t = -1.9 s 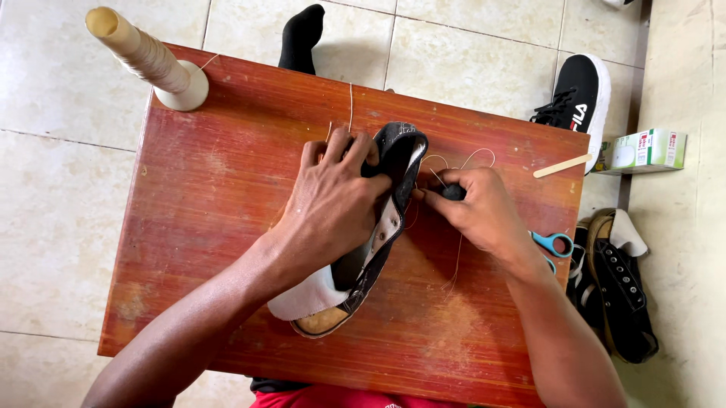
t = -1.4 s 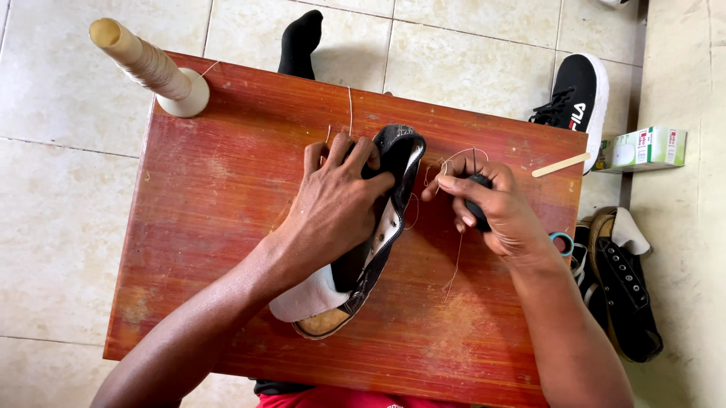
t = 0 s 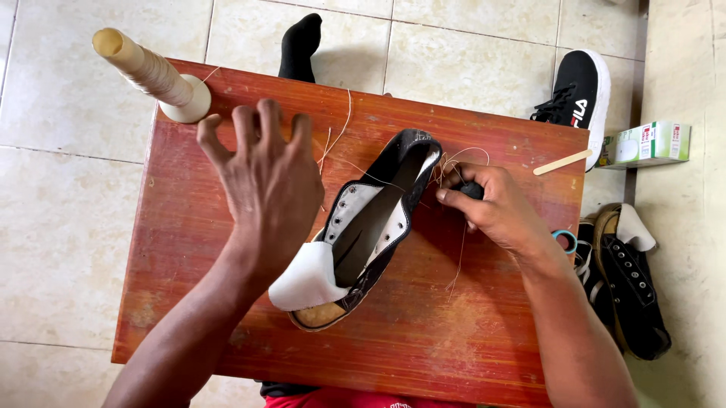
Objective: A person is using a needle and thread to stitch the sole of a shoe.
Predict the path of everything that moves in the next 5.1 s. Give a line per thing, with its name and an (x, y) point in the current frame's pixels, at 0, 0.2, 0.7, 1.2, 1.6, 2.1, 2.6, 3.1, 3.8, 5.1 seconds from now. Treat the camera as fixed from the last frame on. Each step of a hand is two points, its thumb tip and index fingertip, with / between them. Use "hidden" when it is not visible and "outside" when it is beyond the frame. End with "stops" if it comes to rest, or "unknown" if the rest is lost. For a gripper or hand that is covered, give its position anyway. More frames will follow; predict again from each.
black-handled stitching awl: (471, 190) (474, 186) (481, 186) (482, 183) (472, 210) (466, 217) (464, 215) (445, 208) (446, 199) (447, 199)
beige stitching thread: (442, 168) (446, 167) (455, 165) (450, 168) (459, 169) (459, 169) (459, 169) (459, 169) (368, 180) (451, 164)
left hand: (296, 161)/(298, 131) (392, 195)/(405, 174) (399, 194)/(410, 193) (393, 190)/(409, 191) (437, 215)/(419, 191) (413, 210)/(417, 175) (417, 212)/(419, 184) (414, 216)/(422, 202) (323, 168)/(328, 169) (379, 209)/(395, 191)
right hand: (437, 194)/(440, 200) (446, 189)/(442, 195) (447, 193)/(450, 193) (453, 192)/(459, 197) (464, 209)/(452, 192) (448, 216)/(453, 205) (450, 217)/(453, 207) (442, 214)/(445, 203) (427, 203)/(447, 196) (429, 207)/(446, 199)

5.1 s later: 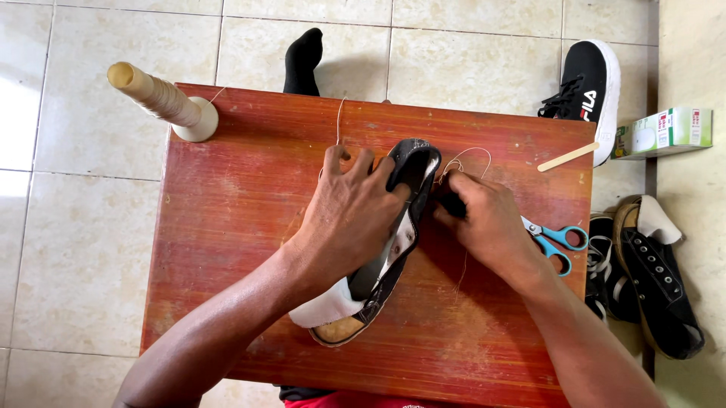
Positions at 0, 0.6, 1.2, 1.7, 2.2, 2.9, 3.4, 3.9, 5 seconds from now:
black-handled stitching awl: (449, 201) (449, 201) (448, 201) (448, 200) (446, 201) (445, 200) (443, 201) (494, 201) (472, 202)
beige stitching thread: (451, 165) (455, 166) (459, 166) (453, 165) (456, 166) (457, 165) (455, 167) (447, 186) (443, 181)
left hand: (381, 214)/(396, 195) (377, 199)/(395, 190) (410, 244)/(400, 243) (389, 198)/(396, 200) (403, 196)/(413, 199) (402, 197)/(411, 199) (392, 200)/(404, 195) (388, 196)/(396, 193) (383, 204)/(404, 184)
right hand: (432, 209)/(449, 200) (434, 206)/(446, 197) (441, 213)/(453, 201) (434, 213)/(450, 199) (428, 213)/(445, 193) (431, 211)/(446, 195) (434, 215)/(448, 202) (464, 212)/(487, 203) (438, 204)/(438, 203)

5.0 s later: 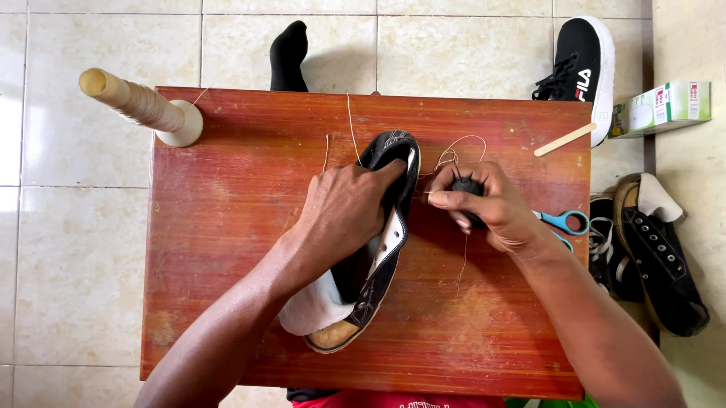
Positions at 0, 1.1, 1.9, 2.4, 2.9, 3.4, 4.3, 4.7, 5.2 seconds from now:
black canvas sneaker with white tongue: (365, 249) (363, 250) (360, 252) (353, 272) (353, 272) (353, 272) (353, 272) (366, 244) (367, 248)
black-handled stitching awl: (467, 193) (472, 236) (458, 209) (507, 214) (540, 164) (501, 193) (510, 188) (439, 209) (467, 205)
beige stitching thread: (437, 172) (429, 199) (423, 194) (452, 212) (457, 204) (437, 199) (441, 187) (431, 173) (426, 193)
left hand: (377, 199)/(397, 178) (383, 196)/(398, 182) (378, 196)/(389, 194) (434, 241)/(431, 230) (423, 231)/(412, 229) (426, 231)/(414, 224) (418, 296)/(405, 295) (372, 187)/(375, 196) (376, 195)/(378, 193)
right hand: (432, 196)/(433, 196) (443, 248)/(438, 239) (429, 220)/(436, 220) (481, 227)/(475, 223) (502, 151)/(503, 156) (451, 189)/(462, 191) (491, 184)/(480, 165) (437, 209)/(429, 199) (438, 213)/(450, 206)

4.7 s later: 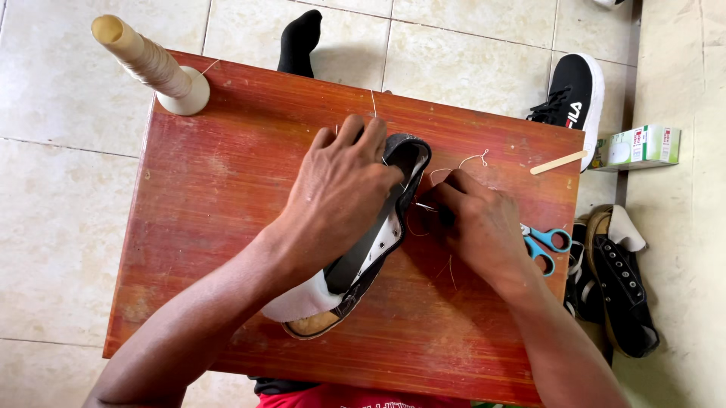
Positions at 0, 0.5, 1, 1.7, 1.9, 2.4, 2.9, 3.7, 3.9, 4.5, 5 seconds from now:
black canvas sneaker with white tongue: (365, 238) (364, 242) (356, 235) (364, 246) (360, 246) (355, 245) (364, 244) (359, 245) (359, 245) (357, 253) (352, 237)
black-handled stitching awl: (439, 212) (470, 211) (463, 212) (468, 213) (466, 213) (461, 218) (463, 212) (462, 209) (462, 209) (426, 201) (436, 201)
beige stitching thread: (437, 176) (433, 194) (414, 197) (439, 196) (444, 192) (443, 191) (439, 195) (439, 195) (439, 195) (439, 195) (382, 189)
left hand: (381, 182)/(382, 190) (383, 190)/(385, 189) (282, 146)/(276, 137) (395, 199)/(402, 200) (399, 202)/(408, 195) (391, 199)/(402, 195) (439, 210)/(420, 189) (421, 209)/(418, 183) (424, 210)/(420, 185) (420, 217)/(404, 222) (352, 179)/(354, 179)
right hand: (437, 213)/(431, 201) (441, 215)/(453, 209) (440, 222)/(458, 218) (440, 218)/(465, 217) (439, 217)/(468, 219) (441, 222)/(463, 217) (449, 220)/(450, 205) (446, 214)/(451, 204) (446, 213)/(456, 205) (426, 212)/(432, 199) (423, 213)/(433, 198)

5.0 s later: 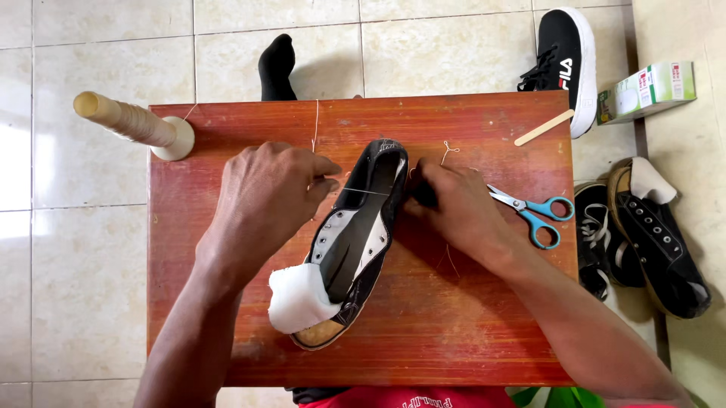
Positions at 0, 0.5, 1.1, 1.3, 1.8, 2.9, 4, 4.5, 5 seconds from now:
black-handled stitching awl: (422, 190) (426, 191) (425, 190) (426, 189) (428, 190) (453, 185) (448, 212) (438, 200) (441, 199)
beige stitching thread: (361, 190) (328, 143) (331, 144) (333, 143) (331, 145) (416, 195) (411, 198) (418, 193) (412, 201)
left hand: (325, 187)/(328, 187) (371, 226)/(368, 222) (377, 194)/(386, 194) (376, 190)/(383, 194) (364, 197)/(379, 183) (373, 201)/(383, 185) (368, 198)/(385, 189) stops
right hand: (411, 205)/(418, 188) (413, 204)/(419, 191) (409, 202)/(420, 189) (412, 202)/(419, 188) (413, 203)/(422, 184) (417, 199)/(428, 182) (415, 228)/(429, 225) (428, 205)/(441, 210) (412, 213)/(416, 206)

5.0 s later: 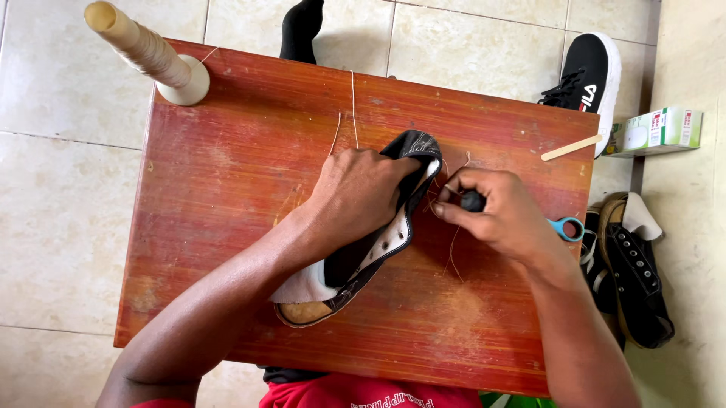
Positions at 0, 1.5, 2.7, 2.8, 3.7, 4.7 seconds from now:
black canvas sneaker with white tongue: (365, 236) (379, 237) (371, 236) (370, 235) (384, 230) (383, 235)
black-handled stitching awl: (470, 201) (626, 159) (479, 192) (471, 191) (480, 199) (474, 206)
beige stitching thread: (437, 197) (483, 177) (442, 194) (442, 194) (422, 187) (508, 158)
left hand: (394, 185)/(407, 180) (394, 184)/(406, 183) (396, 189)/(406, 183) (394, 187)/(404, 184) (381, 165)/(401, 144) (411, 190)/(422, 187)
right hand: (437, 210)/(442, 203) (595, 121)/(608, 107) (461, 196)/(463, 183) (463, 194)/(470, 188) (479, 209)/(465, 194) (462, 215)/(477, 209)

